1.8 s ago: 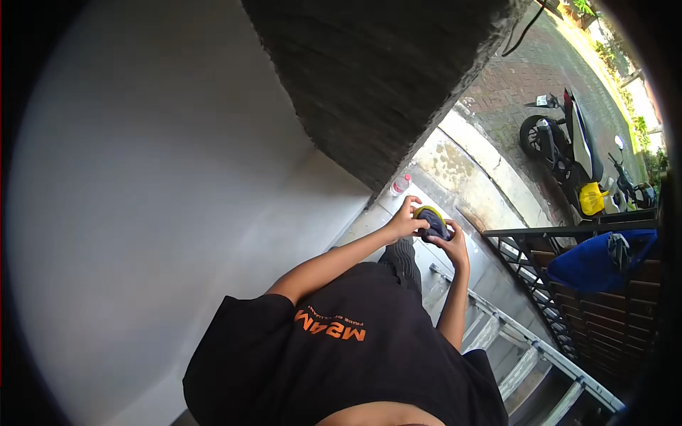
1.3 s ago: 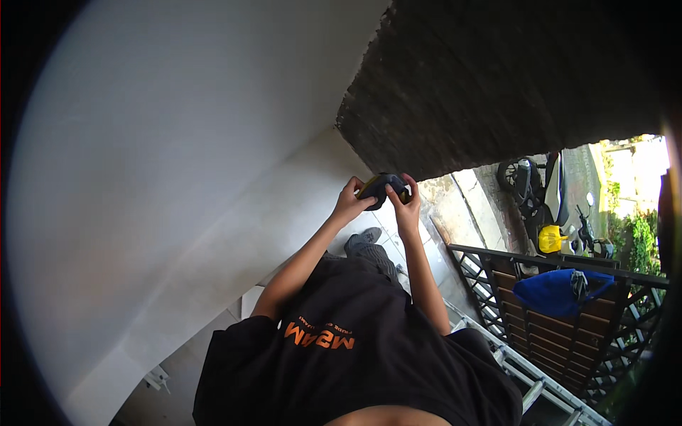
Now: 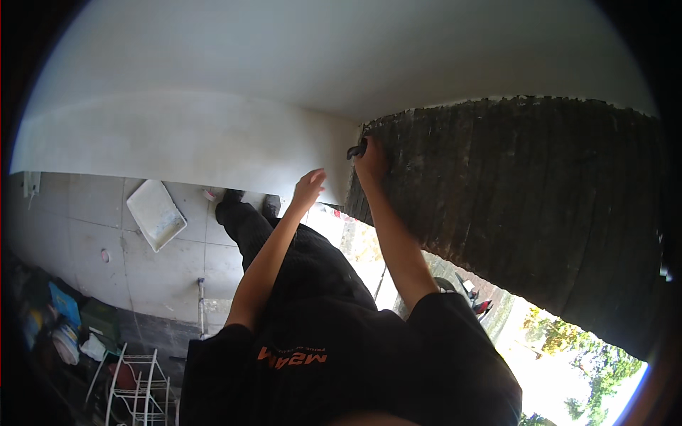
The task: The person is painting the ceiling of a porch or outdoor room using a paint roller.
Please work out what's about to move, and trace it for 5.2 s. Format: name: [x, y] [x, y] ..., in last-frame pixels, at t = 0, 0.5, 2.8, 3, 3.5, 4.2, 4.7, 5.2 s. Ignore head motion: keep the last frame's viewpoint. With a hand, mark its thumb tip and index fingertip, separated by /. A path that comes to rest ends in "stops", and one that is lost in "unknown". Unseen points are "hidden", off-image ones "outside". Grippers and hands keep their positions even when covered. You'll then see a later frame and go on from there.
dark gray and yellow cloth: [360, 149] [350, 158] [344, 174] [342, 173] [345, 168] [348, 167] [351, 176] [354, 183]
left hand: [323, 173]/[323, 169] [349, 133]/[343, 133] [355, 152]/[364, 134] [355, 148]/[361, 129] [358, 142]/[358, 130] [360, 144]/[365, 128] [365, 156]/[371, 139] [363, 162]/[373, 139]
right hand: [360, 151]/[367, 142] [351, 165]/[362, 163] [350, 179]/[348, 174] [350, 176]/[345, 168] [351, 169]/[343, 162] [351, 168]/[346, 165] [355, 175]/[348, 173] [361, 186]/[356, 181]

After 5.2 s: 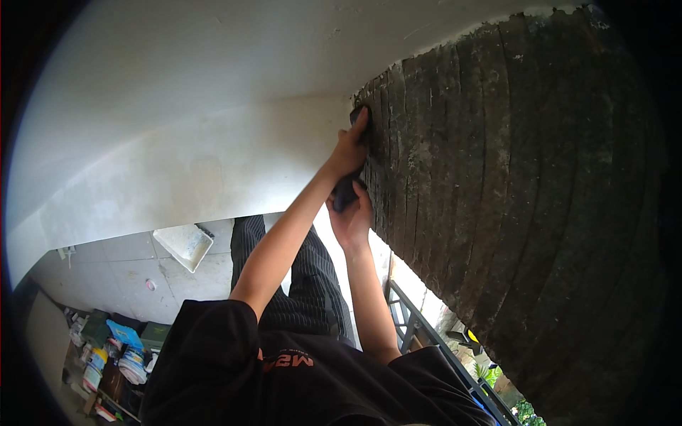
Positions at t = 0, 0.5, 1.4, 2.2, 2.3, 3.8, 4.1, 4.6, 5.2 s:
dark gray and yellow cloth: [351, 178] [348, 170] [352, 178] [359, 163] [358, 158] hidden hidden hidden [583, 65]
left hand: [362, 144]/[366, 110] [362, 127]/[367, 94] [365, 133]/[371, 102] [371, 110]/[376, 84] [363, 108]/[366, 85] unknown
right hand: [357, 184]/[349, 179] [347, 180]/[344, 176] [351, 189]/[343, 178] [351, 187]/[371, 180] [355, 184]/[377, 179] unknown

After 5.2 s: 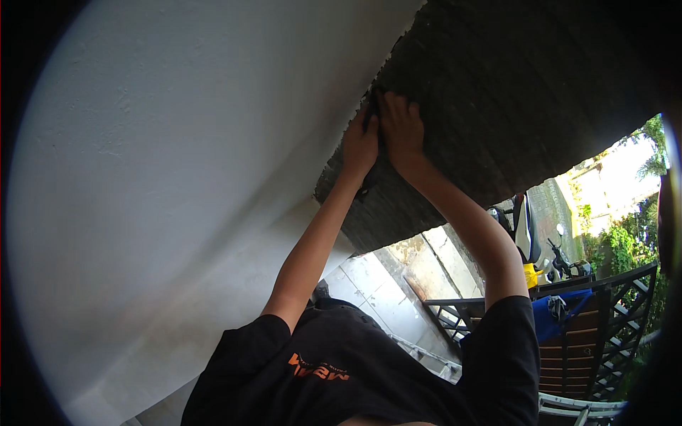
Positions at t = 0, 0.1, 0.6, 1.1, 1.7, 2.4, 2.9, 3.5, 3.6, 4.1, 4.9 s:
dark gray and yellow cloth: [374, 115] [374, 117] [376, 123] [375, 118] [368, 118] [356, 190] [435, 207] [454, 239] [453, 240] [424, 233] [412, 230]
left hand: [374, 119]/[368, 108] [375, 124]/[369, 113] [376, 127]/[369, 112] [372, 124]/[368, 110] [365, 129]/[361, 115] [364, 183]/[359, 182] [415, 210]/[414, 189] [419, 247]/[420, 239] [416, 243]/[417, 235] [422, 235]/[429, 215] [389, 190]/[382, 175]
right hand: [392, 124]/[384, 93] [392, 124]/[385, 95] [390, 128]/[382, 99] [386, 127]/[386, 105] [378, 134]/[377, 110] [371, 184]/[367, 175] [458, 204]/[467, 196] [526, 229]/[526, 221] [521, 234]/[521, 226] [419, 247]/[433, 224] [417, 247]/[418, 219]

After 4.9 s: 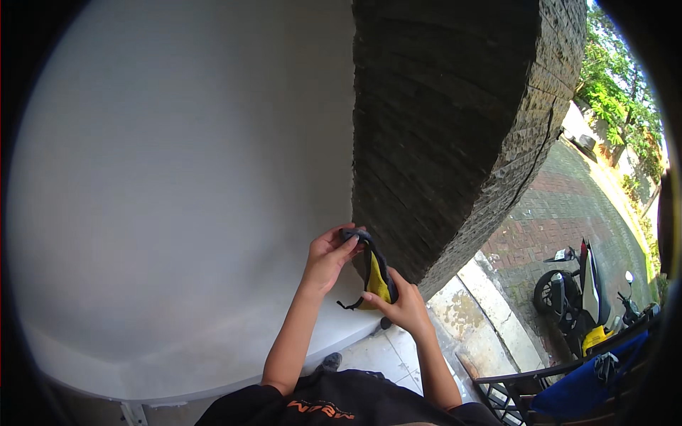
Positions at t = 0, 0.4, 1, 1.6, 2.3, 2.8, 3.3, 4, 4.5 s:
dark gray and yellow cloth: [375, 273] [414, 74] [425, 62] [427, 64] [427, 63] [424, 82] [413, 91] [410, 100] [409, 105]
left hand: [349, 236]/[348, 226] [370, 76]/[362, 72] [380, 52]/[368, 49] [390, 76]/[368, 46] [390, 80]/[372, 49] [365, 145]/[366, 134] [371, 238]/[369, 241] [354, 245]/[353, 247] [357, 249]/[356, 252]
right hand: [377, 287]/[384, 264] [456, 76]/[408, 44] [392, 47]/[387, 37] [390, 46]/[382, 39] [388, 47]/[379, 39] [389, 63]/[371, 54] [386, 76]/[372, 62] [397, 76]/[377, 62] [395, 78]/[375, 64]

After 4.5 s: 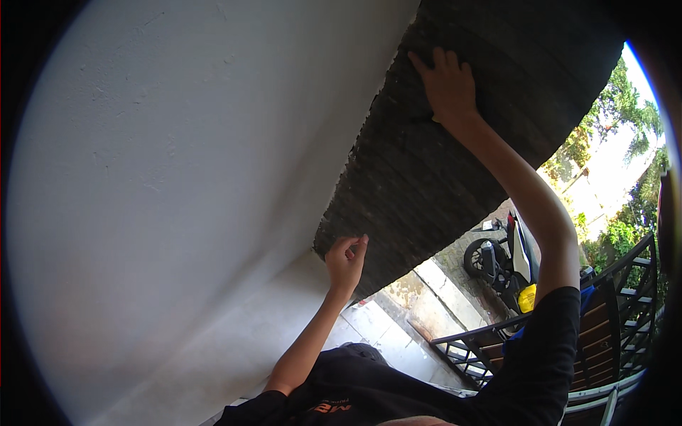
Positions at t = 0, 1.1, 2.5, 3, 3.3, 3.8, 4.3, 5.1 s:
dark gray and yellow cloth: [439, 104] [436, 105] [481, 4] [491, 18] [482, 12] [461, 17] [464, 15] [466, 15]
left hand: [366, 240]/[360, 243] [349, 239]/[345, 243] [375, 248]/[369, 251] [360, 241]/[355, 244] [360, 240]/[355, 243] [357, 243]/[353, 246] stops
right hand: [432, 75]/[414, 55] [433, 74]/[412, 55] outside outside outside [457, 2]/outside [464, 1]/outside [456, 5]/outside

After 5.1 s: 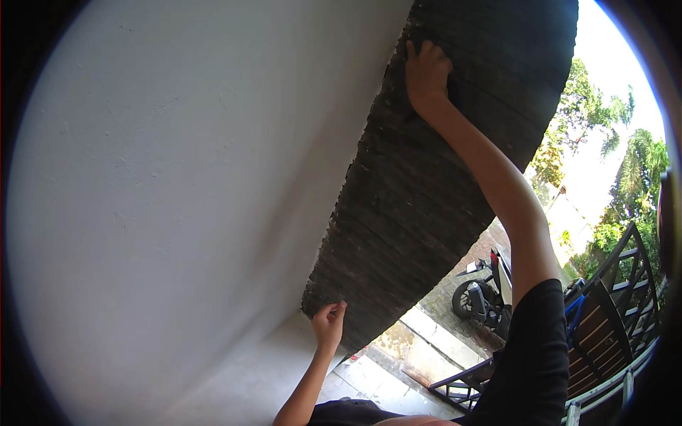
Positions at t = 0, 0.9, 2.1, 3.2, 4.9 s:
dark gray and yellow cloth: [428, 75] [440, 58] [421, 83] [373, 271] [371, 270]
left hand: [344, 305]/[340, 307] [349, 306]/[344, 309] [353, 313]/[349, 316] [336, 303]/[343, 305] [372, 269]/[365, 255]
right hand: [419, 66]/[408, 37] [432, 38]/[420, 20] [416, 69]/[409, 44] [368, 246]/[369, 223] [385, 272]/[388, 257]

